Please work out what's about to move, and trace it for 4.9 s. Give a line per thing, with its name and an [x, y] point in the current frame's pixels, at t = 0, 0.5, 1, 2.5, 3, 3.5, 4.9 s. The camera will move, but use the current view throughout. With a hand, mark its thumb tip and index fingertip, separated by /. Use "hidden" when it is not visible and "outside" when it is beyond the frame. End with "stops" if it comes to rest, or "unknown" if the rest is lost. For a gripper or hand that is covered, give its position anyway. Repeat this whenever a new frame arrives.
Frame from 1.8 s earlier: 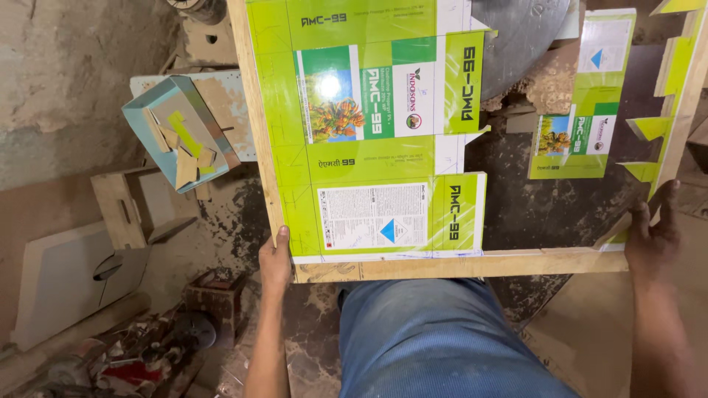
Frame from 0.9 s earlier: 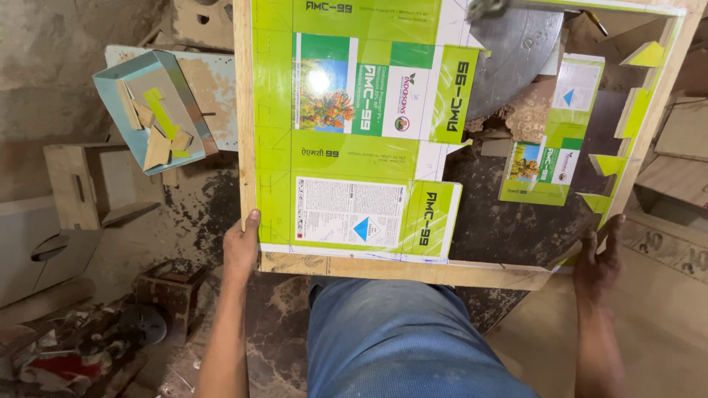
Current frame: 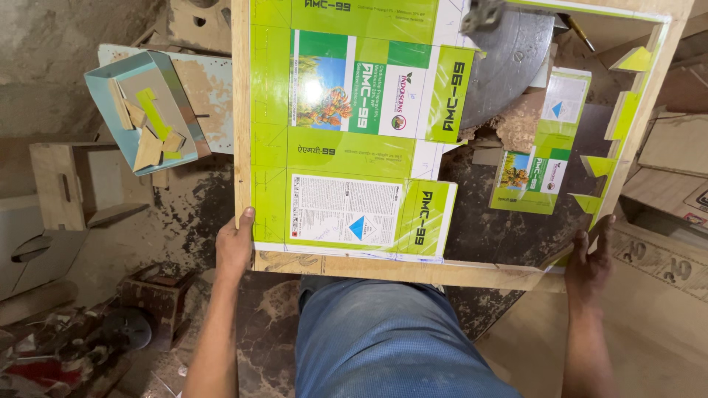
plywood board with green carton template: [440, 135] [441, 133] [442, 132] [438, 135] [431, 122] [358, 73] [313, 53]
left hand: [248, 211]/[252, 215] [248, 208]/[252, 213] [245, 206]/[250, 212] [236, 206]/[238, 215] [320, 262]/[318, 252] [185, 159]/[201, 148] [96, 32]/[112, 31]

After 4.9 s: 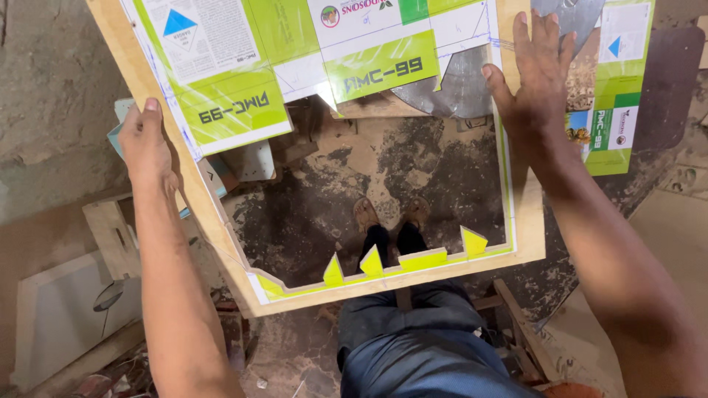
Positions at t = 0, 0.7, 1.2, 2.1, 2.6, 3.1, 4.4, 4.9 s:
plywood board with green carton template: [345, 83] [364, 124] [395, 137] [468, 116] [483, 115] [486, 113] [475, 110] [466, 108]
left hand: [152, 104]/[164, 100] [198, 196]/[209, 190] [260, 233]/[269, 237] [248, 249]/[274, 235] [306, 234]/[308, 233] [308, 237]/[310, 236] [306, 240]/[311, 239] [303, 242]/[306, 242]
right hand: [488, 74]/[523, 19] [506, 68]/[522, 15] [550, 75]/[572, 35] [651, 235]/[663, 219] [662, 223]/[702, 201] [673, 217]/outside [674, 204]/outside [666, 191]/[699, 171]

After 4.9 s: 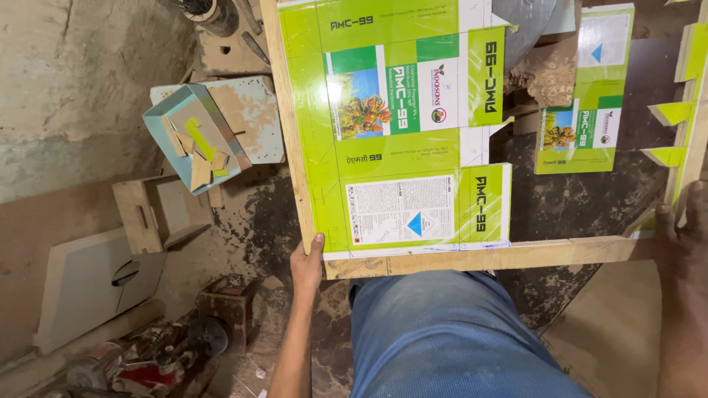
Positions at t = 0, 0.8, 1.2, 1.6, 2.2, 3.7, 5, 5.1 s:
plywood board with green carton template: [481, 117] [493, 121] [494, 122] [496, 121] [496, 117] [499, 111] [501, 105] [503, 103]
left hand: [318, 236]/[320, 235] [322, 230]/[323, 228] [321, 229]/[322, 228] [321, 227]/[322, 227] [321, 224]/[321, 223] [320, 218]/[321, 216] stops
right hand: [661, 206]/[693, 189] [665, 222]/[700, 203] [662, 225]/[697, 205] [663, 225]/[698, 205] [665, 223]/[700, 201] [668, 219]/[703, 200] [670, 214]/[707, 197] [671, 215]/outside

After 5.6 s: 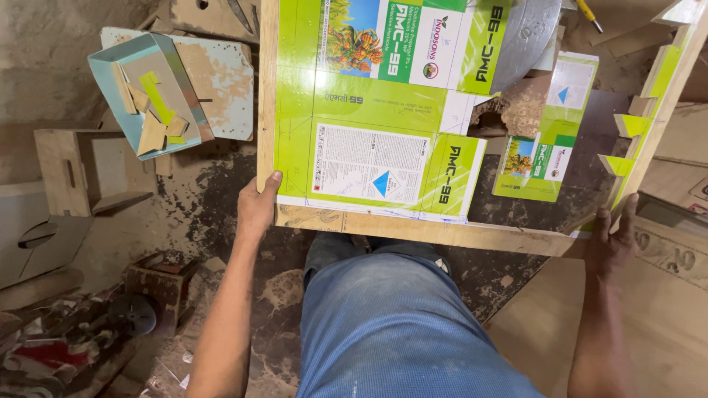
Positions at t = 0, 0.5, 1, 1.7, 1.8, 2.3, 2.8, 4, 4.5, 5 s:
plywood board with green carton template: [472, 85] [473, 82] [472, 76] [469, 67] [466, 65] [467, 56] [468, 53] [468, 52] [470, 52] [473, 45]
left hand: [276, 174]/[278, 175] [276, 172]/[278, 172] [276, 169]/[277, 170] [276, 168]/[276, 168] [276, 171]/[277, 171] [272, 157]/[274, 158] [272, 154]/[273, 154] [268, 151]/[270, 154] [268, 148]/[269, 151] [269, 145]/[270, 147]
right hand: [603, 211]/[636, 197] [606, 210]/[637, 195] [606, 207]/[637, 194] [607, 196]/[635, 186] [608, 190]/[632, 182] [606, 187]/[626, 181] [607, 187]/[635, 174] [607, 188]/[636, 174] [607, 189]/[638, 175] [611, 189]/[641, 172]

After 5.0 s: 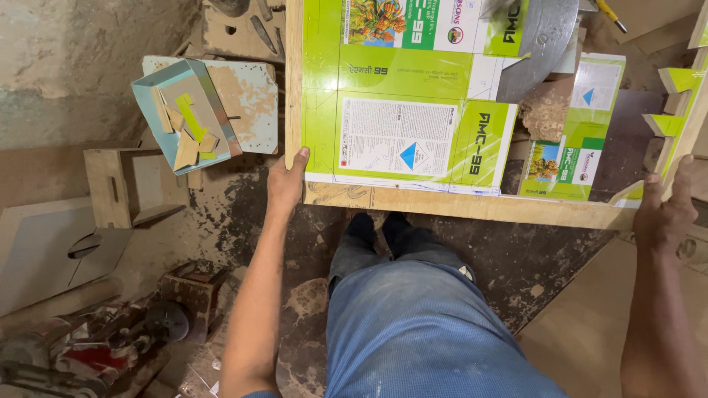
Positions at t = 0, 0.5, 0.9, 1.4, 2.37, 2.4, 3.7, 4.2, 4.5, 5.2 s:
plywood board with green carton template: [500, 48] [502, 44] [505, 41] [506, 36] [506, 28] [507, 29] [519, 21] [520, 20] [517, 20] [521, 25]
left hand: [305, 150]/[305, 153] [304, 150]/[305, 153] [305, 148]/[306, 151] [304, 144]/[305, 147] [306, 137]/[306, 141] [306, 137]/[307, 140] [308, 129]/[308, 133] [308, 127]/[307, 129] [307, 124]/[307, 128] [306, 117]/[304, 121]
right hand: [654, 186]/[687, 167] [659, 179]/[687, 164] [662, 181]/[685, 165] [663, 175]/[689, 158] [670, 168]/[694, 150] [671, 168]/[695, 150] [681, 170]/outside [686, 164]/outside [687, 164]/outside [582, 164]/[604, 142]

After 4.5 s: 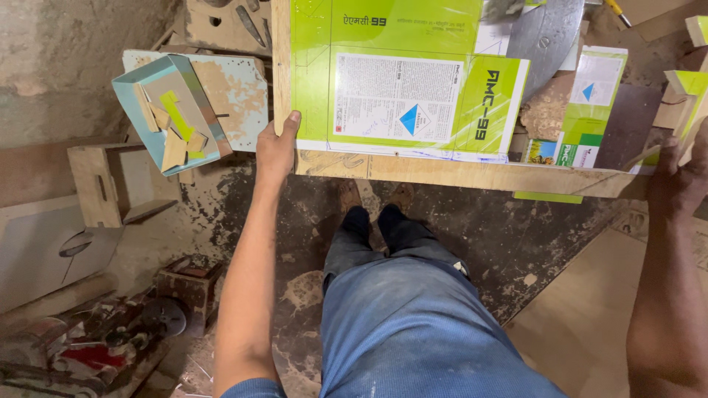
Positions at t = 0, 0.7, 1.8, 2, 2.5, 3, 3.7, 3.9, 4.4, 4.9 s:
plywood board with green carton template: [503, 7] [508, 11] [487, 46] [487, 42] [491, 35] stops
left hand: [295, 114]/[296, 119] [294, 106]/[293, 111] [294, 108]/[294, 110] [293, 108]/[293, 112] [295, 104]/[294, 110] [295, 101]/[295, 108] [295, 98]/[296, 104] [295, 96]/[294, 103] [294, 94]/[297, 99] [294, 91]/[296, 95]
right hand: [670, 150]/[694, 128] [570, 151]/[590, 127] [495, 148]/[512, 126] [497, 145]/[513, 124] [501, 143]/[515, 119] [503, 141]/[517, 118] [505, 137]/[517, 115] [506, 137]/[518, 115] stops

